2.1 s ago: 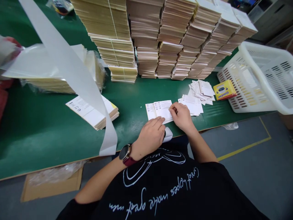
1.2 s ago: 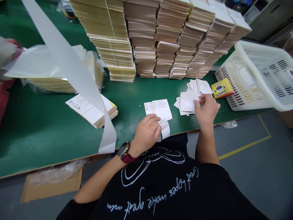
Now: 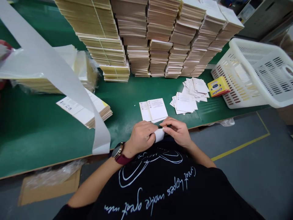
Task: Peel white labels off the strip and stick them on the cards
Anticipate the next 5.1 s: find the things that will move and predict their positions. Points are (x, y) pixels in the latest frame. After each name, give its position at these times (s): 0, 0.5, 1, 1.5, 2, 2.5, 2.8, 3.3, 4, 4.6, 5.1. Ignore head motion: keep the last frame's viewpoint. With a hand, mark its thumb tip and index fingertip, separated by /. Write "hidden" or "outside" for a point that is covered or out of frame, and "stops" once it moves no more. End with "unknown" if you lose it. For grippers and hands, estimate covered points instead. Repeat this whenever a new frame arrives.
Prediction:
white label backing strip: (159, 135) (162, 134) (160, 132) (160, 131) (160, 132) (160, 131) (161, 134) (177, 137) (180, 117) (185, 132) (185, 133)
white printed card: (157, 109) (157, 109) (155, 108) (183, 103) (187, 102) (187, 107) (187, 119) (182, 120) hidden hidden hidden
small white label: (160, 131) (180, 113) (155, 111) hidden hidden hidden hidden hidden hidden hidden hidden
pile of white-backed yellow cards: (184, 103) (184, 103) (184, 103) (179, 103) (183, 102) (186, 109) (193, 121) (191, 122) (197, 116) (202, 111) (209, 120)
pile of white-backed yellow cards: (196, 89) (196, 89) (196, 89) (196, 89) (196, 89) (196, 89) (196, 89) (196, 89) (191, 87) (188, 103) hidden
left hand: (154, 130)/(156, 135) (156, 131)/(156, 135) (155, 129)/(156, 128) (154, 130)/(155, 128) (154, 129)/(155, 128) (153, 128)/(156, 127) (157, 133)/(160, 132) (173, 136)/(179, 134) (187, 97)/(184, 101) (182, 127)/(184, 128) (179, 128)/(184, 127)
right hand: (163, 129)/(160, 126) (183, 111)/(181, 111) (160, 109)/(159, 110) (179, 112)/(180, 100) (183, 107)/(185, 94) (173, 124)/(173, 104) (183, 136)/(186, 107) (186, 126)/(181, 115) (200, 83)/(201, 73) (192, 120)/(190, 101) (196, 137)/(196, 109)

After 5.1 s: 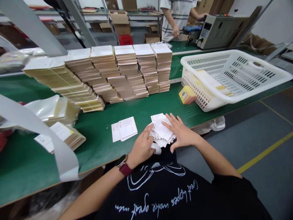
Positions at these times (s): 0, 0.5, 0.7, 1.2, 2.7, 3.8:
white label backing strip: (156, 148) (149, 136) (153, 139) (150, 141) (159, 128) (161, 127)
pile of white-backed yellow cards: (162, 131) (163, 125) (164, 125) (164, 132) (170, 110) (169, 111)
left hand: (149, 144)/(154, 141) (155, 128)/(153, 129) (154, 130)/(155, 130) (154, 139)/(152, 140) (162, 111)/(162, 112) (163, 110)/(162, 114)
right hand: (168, 150)/(161, 122) (168, 142)/(164, 117) (168, 141)/(165, 120) (170, 134)/(168, 127) (171, 121)/(181, 103) (168, 116)/(175, 101)

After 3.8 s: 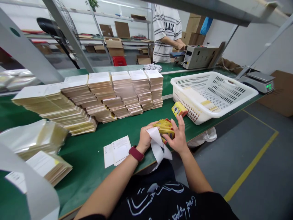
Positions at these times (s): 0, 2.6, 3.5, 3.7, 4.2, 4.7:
left hand: (159, 128)/(158, 132) (160, 122)/(159, 125) (161, 123)/(159, 119) (162, 124)/(160, 121) (154, 120)/(152, 114) (158, 124)/(154, 113)
right hand: (164, 134)/(170, 119) (183, 121)/(189, 114) (173, 131)/(172, 120) (164, 144)/(173, 121) (160, 134)/(162, 117) (162, 136)/(163, 118)

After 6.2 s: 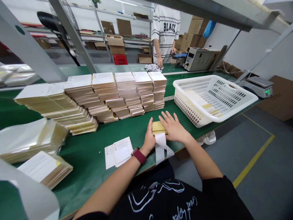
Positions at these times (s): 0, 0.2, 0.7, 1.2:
right hand: (163, 134)/(159, 118) (160, 134)/(159, 126) (161, 137)/(160, 116) (163, 134)/(160, 118)

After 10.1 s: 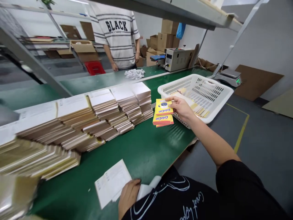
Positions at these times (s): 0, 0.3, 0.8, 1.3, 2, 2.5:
small stack of yellow ColaCao cards: (163, 112) (153, 128) (152, 129) (152, 129) (146, 133) (144, 132)
left hand: (138, 191)/(141, 187) (141, 196)/(142, 189) stops
right hand: (169, 106)/(165, 101) (160, 124)/(157, 122) (162, 128)/(156, 126) (157, 134)/(156, 126) (142, 149)/(138, 139) (155, 141)/(148, 125)

